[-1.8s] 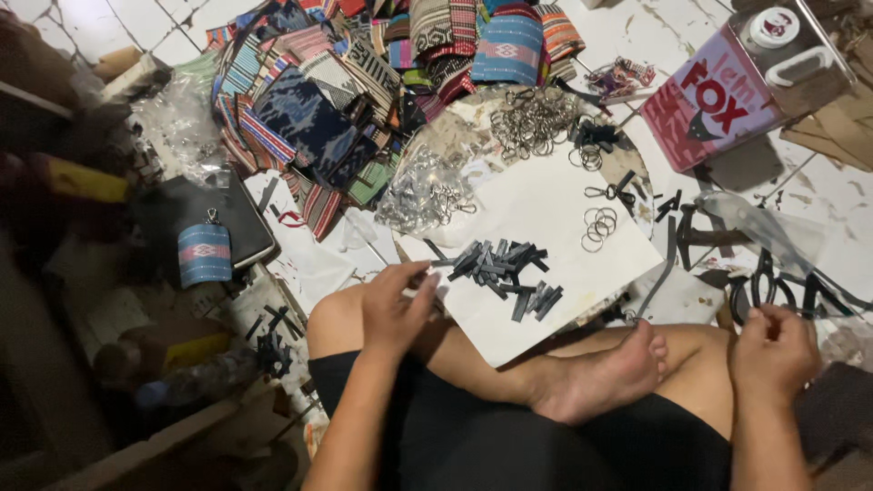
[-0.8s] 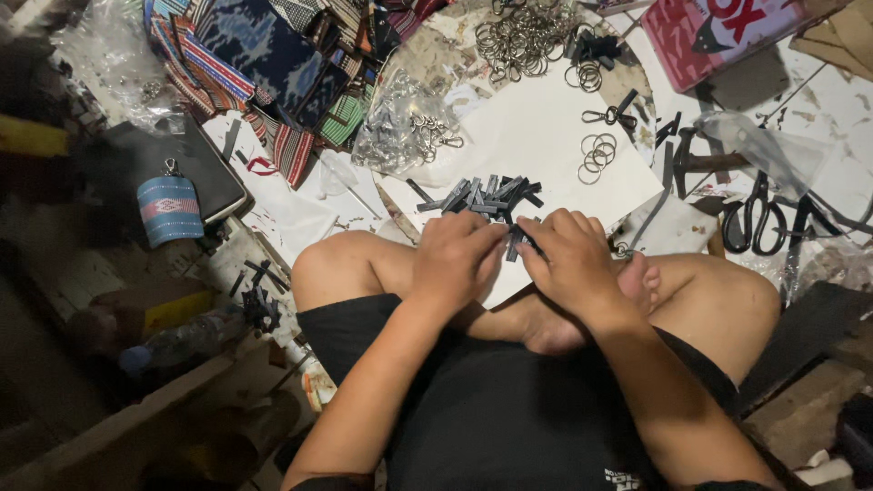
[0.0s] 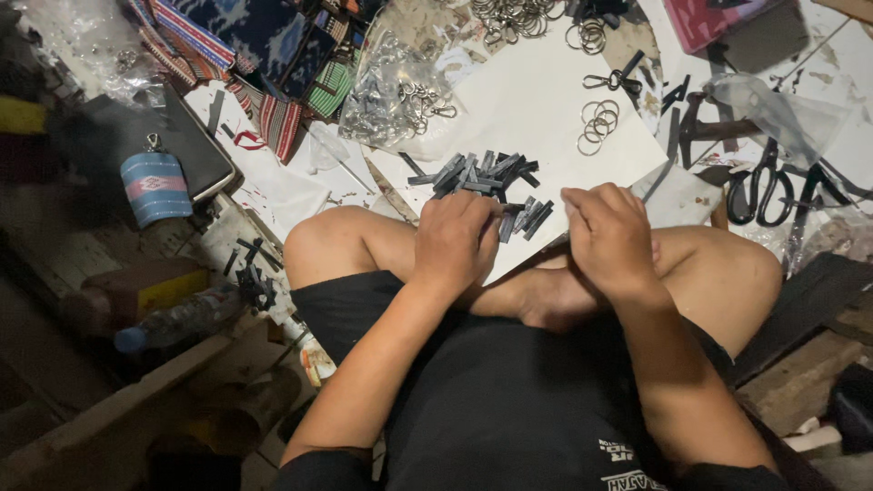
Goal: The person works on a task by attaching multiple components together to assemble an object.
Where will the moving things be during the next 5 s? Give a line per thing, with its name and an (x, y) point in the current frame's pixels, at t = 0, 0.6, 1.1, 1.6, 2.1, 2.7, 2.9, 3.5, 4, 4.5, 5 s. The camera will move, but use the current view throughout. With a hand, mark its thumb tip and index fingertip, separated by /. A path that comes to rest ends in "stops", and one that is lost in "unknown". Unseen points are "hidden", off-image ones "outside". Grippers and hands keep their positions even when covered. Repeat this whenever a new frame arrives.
short black strip: (539, 220) (537, 218) (553, 225) (533, 259) (554, 227) (446, 241) (376, 251) (358, 252) (458, 296) (485, 321) (489, 408)
silver swivel clasp: hidden hidden hidden hidden hidden hidden hidden hidden (460, 296) (461, 309) (459, 394)
left hand: (498, 219)/(501, 211) (518, 231)/(523, 223) (516, 227)/(524, 212) (533, 221)/(538, 221) (502, 206)/(506, 194) (434, 239)/(432, 228) (364, 245)/(363, 227) (361, 254)/(349, 228) (461, 293)/(457, 284) (451, 311)/(458, 301) (461, 402)/(463, 378)
right hand: (566, 207)/(561, 194) (542, 228)/(552, 222) (562, 232)/(569, 225) (542, 266)/(549, 266) (570, 223)/(578, 205) (490, 221)/(487, 207) (454, 157)/(452, 146) (440, 133)/(441, 130) (467, 293)/(462, 288) (489, 325)/(488, 308) (499, 402)/(500, 380)

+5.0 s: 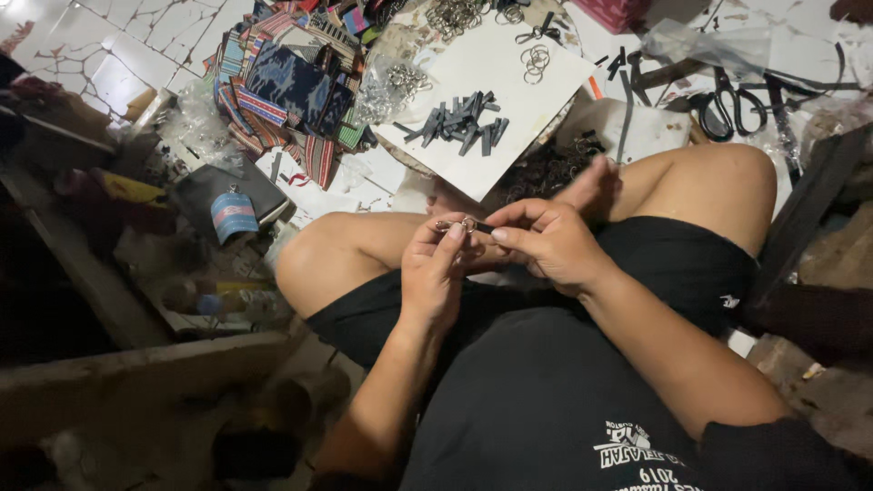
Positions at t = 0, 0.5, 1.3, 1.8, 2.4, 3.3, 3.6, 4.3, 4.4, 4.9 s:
short black strip: (483, 228) (500, 280) (475, 284) (471, 210) (482, 122) (438, 140) (398, 154) (376, 185) (377, 187) (379, 181)
silver swivel clasp: (457, 225) (478, 273) (463, 287) (447, 228) (452, 138) (408, 150) (375, 167) hidden hidden hidden
left hand: (458, 225)/(459, 215) (478, 276)/(489, 264) (466, 289)/(459, 284) (469, 222)/(450, 221) (475, 129)/(460, 134) (428, 144)/(423, 141) (391, 159)/(384, 155) (370, 193)/(363, 192) (372, 197)/(366, 196) (376, 186)/(370, 188)
right hand: (496, 236)/(494, 220) (500, 284)/(499, 267) (488, 282)/(475, 265) (488, 199)/(475, 190) (488, 118)/(496, 118) (451, 123)/(452, 121) (467, 129)/(469, 125) (497, 19)/(498, 8) (501, 8)/outside (480, 4)/outside

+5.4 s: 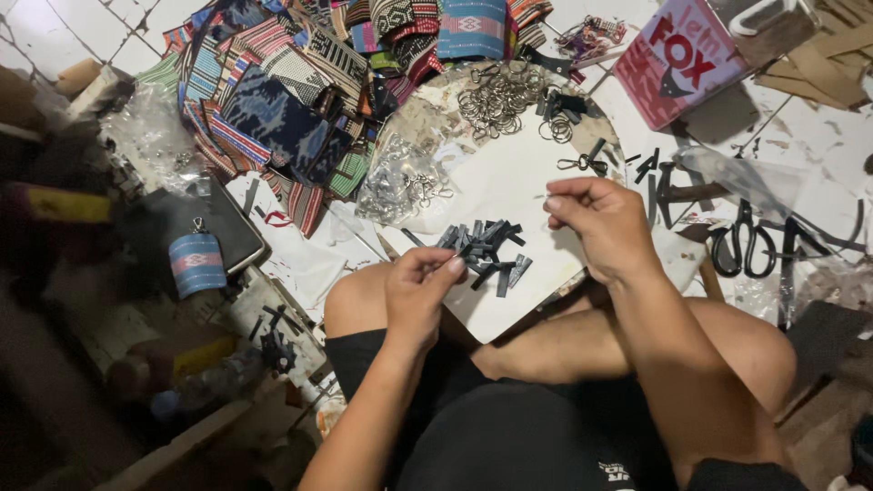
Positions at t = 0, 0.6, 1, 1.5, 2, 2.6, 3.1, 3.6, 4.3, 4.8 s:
short black strip: (462, 252) (492, 257) (494, 256) (496, 258) (502, 261) (501, 263) (503, 274) (510, 284) (517, 292) (520, 303)
silver swivel clasp: hidden (460, 273) (462, 274) (459, 279) (466, 281) (464, 283) (471, 289) (479, 297) (485, 305) (491, 305)
silver key ring: (544, 198) (531, 236) (529, 262) (525, 257) (498, 275) (494, 279) (495, 290) (505, 300) (511, 311) (513, 316)
left hand: (459, 263)/(446, 253) (485, 266)/(475, 256) (490, 267)/(480, 258) (490, 266)/(469, 259) (494, 270)/(470, 265) (492, 274)/(470, 262) (500, 284)/(470, 269) (509, 296)/(479, 277) (517, 307)/(488, 287) (513, 314)/(492, 279)
right hand: (549, 202)/(556, 188) (540, 238)/(545, 220) (537, 257)/(536, 236) (533, 268)/(536, 256) (502, 294)/(501, 287) (499, 296)/(492, 294) (527, 283)/(534, 272) (520, 287)/(528, 282) (527, 297)/(543, 284) (525, 305)/(522, 292)

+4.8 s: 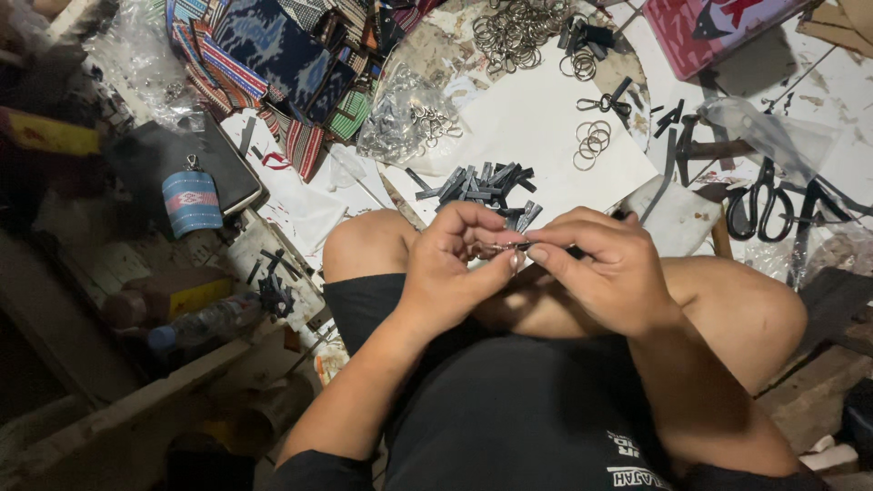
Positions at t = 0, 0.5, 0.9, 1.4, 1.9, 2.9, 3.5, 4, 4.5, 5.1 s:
short black strip: (527, 245) (526, 240) (527, 245) (530, 259) (533, 241) (527, 251) (541, 238) (528, 241) (527, 241) (507, 261)
silver swivel clasp: (495, 248) (500, 234) (502, 238) (511, 243) (527, 220) (516, 235) (523, 206) (507, 215) (508, 218) (487, 250)
silver key ring: (518, 259) (518, 231) (519, 239) (519, 248) (533, 225) (524, 265) (538, 248) (520, 232) (520, 235) (500, 256)
left hand: (518, 257)/(498, 221) (512, 238)/(511, 216) (512, 238)/(513, 218) (498, 225)/(521, 216) (521, 226)/(520, 204) (513, 223)/(514, 235) (527, 239)/(508, 190) (514, 222)/(504, 187) (517, 223)/(508, 194) (496, 254)/(490, 230)
right hand: (532, 247)/(530, 234) (531, 248)/(533, 247) (525, 258)/(529, 254) (520, 270)/(529, 272) (533, 245)/(538, 247) (521, 261)/(525, 259) (533, 244)/(533, 249) (527, 249)/(531, 252) (524, 250)/(526, 256) (513, 267)/(513, 270)

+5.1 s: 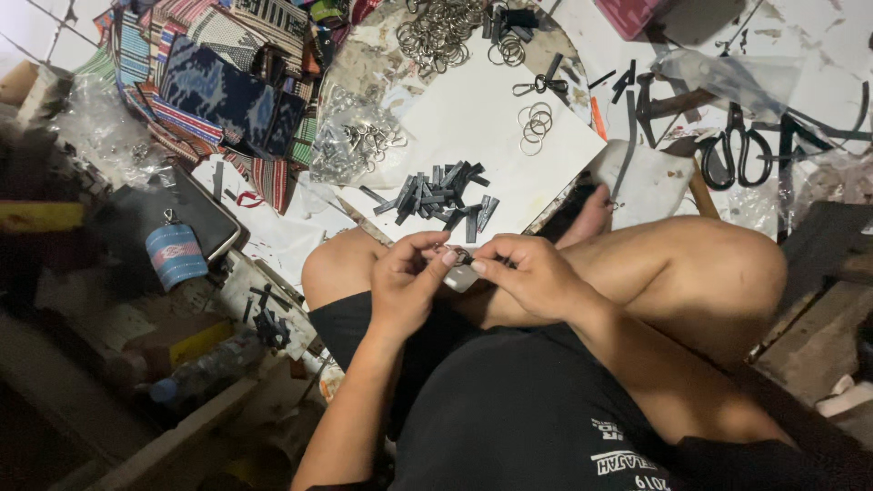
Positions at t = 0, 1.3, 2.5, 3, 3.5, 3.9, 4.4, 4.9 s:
short black strip: (467, 259) (629, 158) hidden hidden hidden hidden hidden hidden
silver swivel clasp: (445, 252) (604, 155) hidden hidden hidden hidden hidden hidden
silver key ring: (458, 256) (615, 159) hidden hidden hidden hidden hidden hidden
left hand: (454, 255)/(446, 232) (364, 254)/(359, 258) (374, 209)/(376, 221) (311, 250)/(327, 261) (325, 244)/(325, 253) (318, 233)/(318, 243) (323, 233)/(321, 243) (408, 242)/(402, 232)
right hand: (473, 265)/(474, 267) (635, 161)/(638, 155) (630, 171)/(634, 164) (629, 150)/(631, 144) (540, 75)/(536, 63) (422, 161)/(414, 159) (460, 219)/(455, 203) (463, 232)/(460, 224)

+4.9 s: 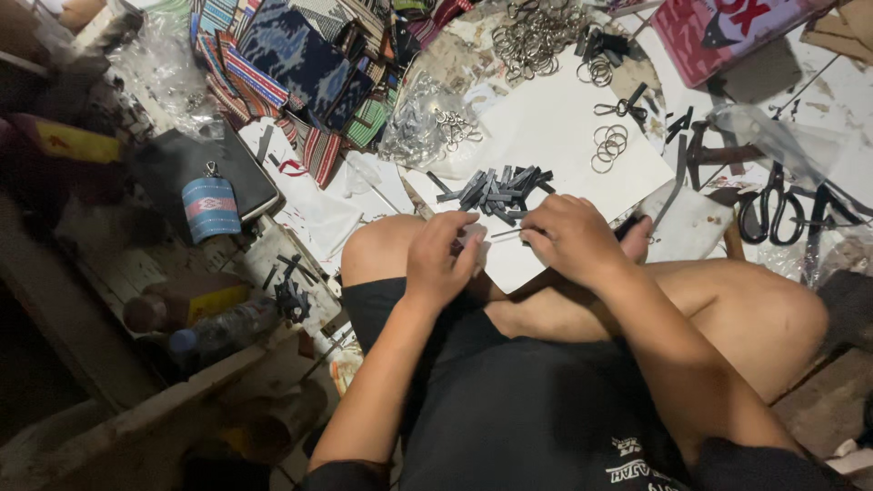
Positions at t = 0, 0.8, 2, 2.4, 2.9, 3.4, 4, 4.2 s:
short black strip: (507, 233) (609, 214) (563, 230) (549, 231) (542, 232) (560, 239) (556, 241) (556, 247)
silver swivel clasp: hidden hidden (541, 224) (528, 228) (522, 233) (521, 244) (512, 249) (511, 248)
left hand: (479, 231)/(476, 220) (460, 151)/(451, 132) (534, 223)/(534, 207) (530, 225)/(530, 211) (531, 230)/(529, 216) (542, 247)/(533, 234) (537, 247)/(524, 235) (537, 246)/(524, 235)
right hand: (527, 233)/(525, 225) (619, 226)/(621, 211) (575, 240)/(577, 222) (565, 241)/(568, 223) (558, 244)/(563, 226) (555, 249)/(566, 220) (555, 262)/(563, 260) (558, 259)/(566, 261)

